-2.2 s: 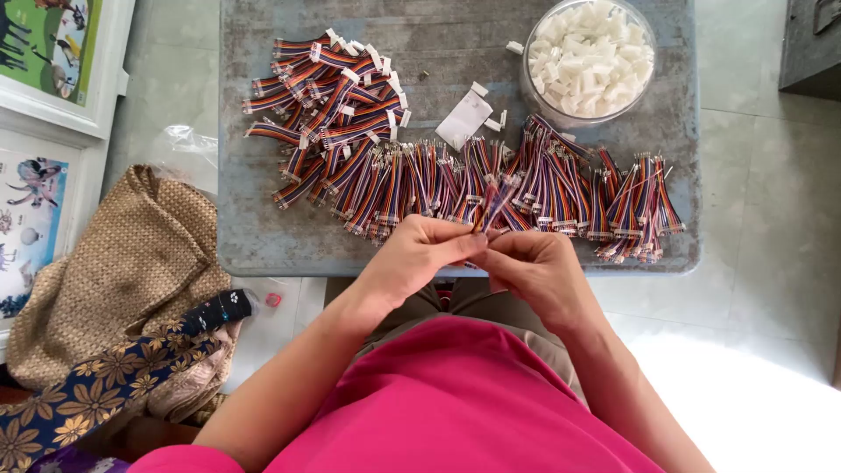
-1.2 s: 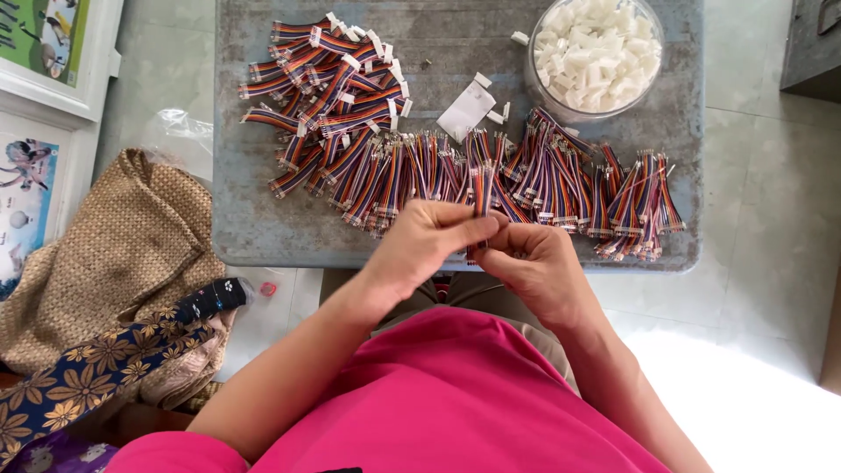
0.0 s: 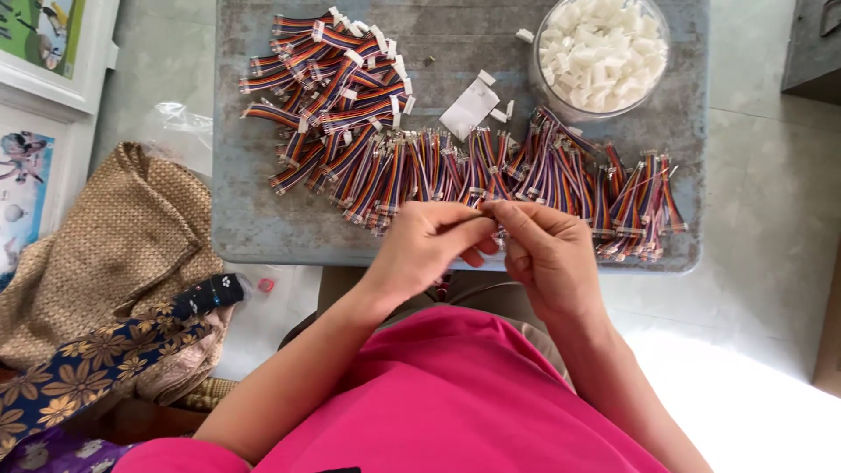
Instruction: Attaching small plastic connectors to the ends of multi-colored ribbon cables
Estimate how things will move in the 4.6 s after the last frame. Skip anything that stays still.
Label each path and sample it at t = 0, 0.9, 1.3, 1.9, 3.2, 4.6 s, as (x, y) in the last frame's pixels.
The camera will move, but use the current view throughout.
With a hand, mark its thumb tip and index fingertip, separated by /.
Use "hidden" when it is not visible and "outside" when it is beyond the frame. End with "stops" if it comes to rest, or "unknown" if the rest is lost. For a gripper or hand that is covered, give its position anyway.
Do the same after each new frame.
multi-colored ribbon cable: (460, 252) (454, 270) (435, 268) (432, 265) (437, 248) (447, 236)
small white plastic connector: hidden hidden (496, 244) (493, 243) (486, 235) (482, 226)
left hand: (494, 225)/(499, 235) (493, 251)/(502, 260) (479, 257)/(479, 269) (476, 263)/(474, 271) (472, 241)/(475, 247) (466, 229)/(468, 240)
right hand: (503, 207)/(492, 204) (504, 241)/(492, 223) (506, 251)/(495, 233) (501, 252)/(492, 235) (486, 239)/(485, 228) (481, 232)/(481, 223)

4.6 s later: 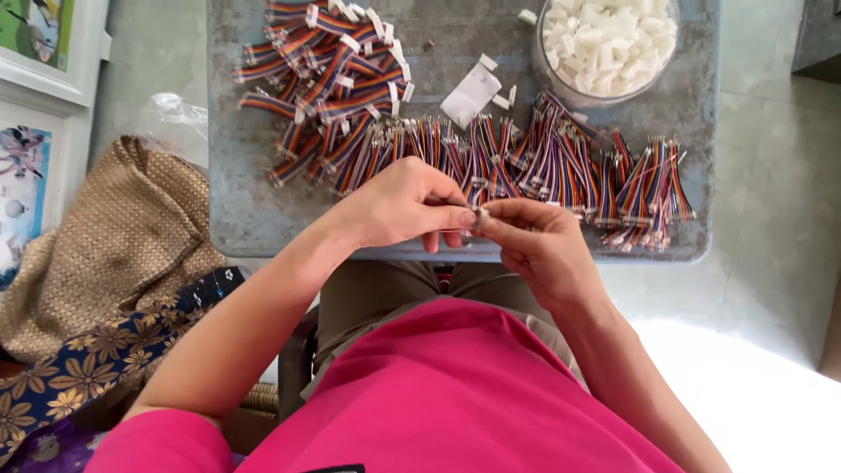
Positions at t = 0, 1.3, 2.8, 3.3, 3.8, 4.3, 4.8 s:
multi-colored ribbon cable: (444, 229) (469, 205) (330, 69) (329, 83) stops
small white plastic connector: (481, 218) (491, 204) (341, 42) stops
multi-colored ribbon cable: hidden hidden (514, 193) (492, 169) (479, 204) (482, 216) (471, 216)
left hand: (465, 221)/(468, 232) (470, 214)/(466, 206) (373, 88)/(360, 52) (494, 181)/(497, 191) (490, 167)/(506, 171) (514, 215)/(512, 228) (485, 210)/(492, 222)
right hand: (481, 223)/(481, 213) (486, 207)/(487, 201) (509, 212)/(530, 192) (497, 215)/(493, 216) (485, 244)/(476, 247) (521, 182)/(505, 188) (520, 213)/(509, 186)

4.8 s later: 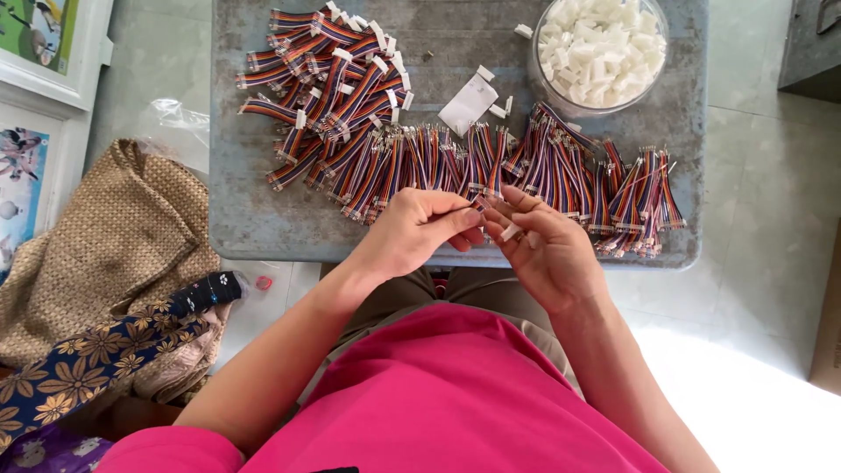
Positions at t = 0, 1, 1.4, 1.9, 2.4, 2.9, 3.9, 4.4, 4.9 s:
multi-colored ribbon cable: (467, 221) (450, 248) (427, 257) (427, 255) (452, 237) (448, 229) stops
small white plastic connector: (509, 233) (487, 234) (491, 236) (484, 241) (483, 241) (477, 239) (474, 232) (467, 237) (462, 239)
left hand: (480, 216)/(487, 227) (484, 252)/(481, 270) (475, 254)/(471, 264) (466, 255)/(466, 262) (462, 246)/(472, 249) (465, 246)/(470, 253) (456, 230)/(451, 247) (452, 234)/(450, 250) (456, 241)/(457, 251)
right hand: (514, 220)/(503, 193) (497, 247)/(486, 227) (503, 246)/(491, 225) (497, 248)/(488, 230) (488, 249)/(488, 233) (478, 246)/(479, 233) (475, 240)/(475, 226) (465, 244)/(468, 231) (458, 247)/(462, 234)

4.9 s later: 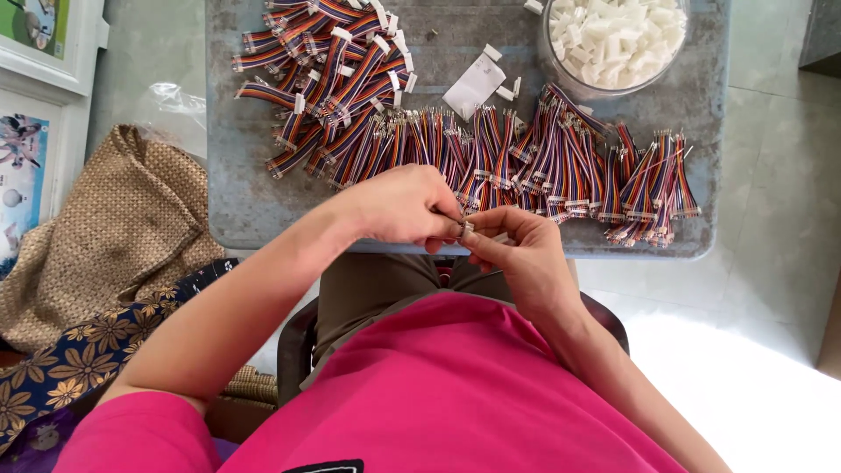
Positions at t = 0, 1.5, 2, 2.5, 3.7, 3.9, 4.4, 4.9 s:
multi-colored ribbon cable: (447, 218) (460, 208) (464, 210) (464, 210) (318, 76) stops
small white plastic connector: (467, 230) (478, 217) (484, 213) (481, 215) (354, 65) stops
multi-colored ribbon cable: hidden hidden hidden hidden (505, 131) (490, 138) (473, 184) (466, 202)
left hand: (460, 232)/(461, 242) (454, 217)/(450, 215) (457, 221)/(451, 223) (458, 221)/(455, 223) (464, 154)/(465, 156) (480, 166)/(485, 169) (489, 173)/(493, 179) (473, 166)/(487, 165)
right hand: (462, 238)/(466, 224) (481, 224)/(479, 212) (486, 218)/(486, 208) (483, 220)/(483, 209) (490, 177)/(499, 175) (487, 188)/(487, 182) (480, 222)/(484, 226) (474, 246)/(476, 249)

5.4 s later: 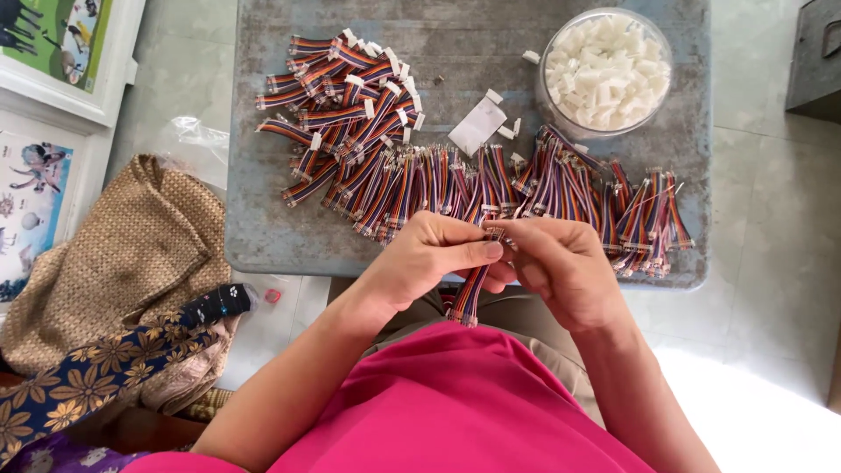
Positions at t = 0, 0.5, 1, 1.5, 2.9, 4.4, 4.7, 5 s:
multi-colored ribbon cable: (473, 281) (467, 280) (451, 260) (458, 281) (441, 282) (445, 266) (452, 267) (455, 270)
small white plastic connector: hidden hidden (519, 241) (496, 254) (490, 269) stops
left hand: (498, 253)/(511, 258) (499, 253)/(509, 256) (478, 236)/(488, 240) (486, 289)/(491, 303) (475, 281)/(477, 287) (472, 254)/(474, 265) (468, 256)/(468, 269) (477, 253)/(477, 274)
right hand: (506, 225)/(483, 236) (512, 227)/(499, 225) (525, 242)/(502, 212) (502, 246)/(493, 233) (499, 275)/(488, 258) (483, 271)/(483, 259) stops

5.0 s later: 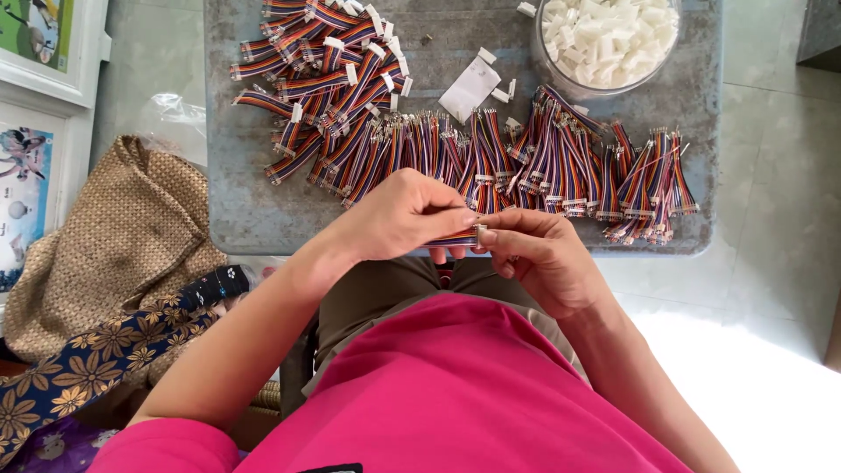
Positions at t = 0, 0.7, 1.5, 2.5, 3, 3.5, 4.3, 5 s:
multi-colored ribbon cable: (447, 240) (446, 230) (447, 224) (339, 64) (319, 87) stops
small white plastic connector: (480, 234) (477, 234) (471, 230) (366, 60) (353, 87) stops
bunch of multi-colored ribbon cables: (653, 184) (653, 184) (653, 184) (640, 182) (543, 161) (562, 168) stops
multi-colored ribbon cable: hidden hidden hidden hidden hidden (618, 215) (523, 181) (498, 276)
left hand: (469, 221)/(470, 244) (462, 246)/(456, 264) (460, 229)/(462, 242) (396, 97)/(393, 76) (449, 151)/(450, 126) (488, 193)/(493, 167) (553, 215)/(566, 214) (537, 253)/(543, 261)
right hand: (483, 239)/(478, 226) (479, 239)/(477, 227) (463, 235)/(466, 224) (605, 187)/(631, 192) (516, 165)/(561, 160) (627, 217)/(640, 230) (543, 231)/(538, 227) (516, 217)/(506, 227)

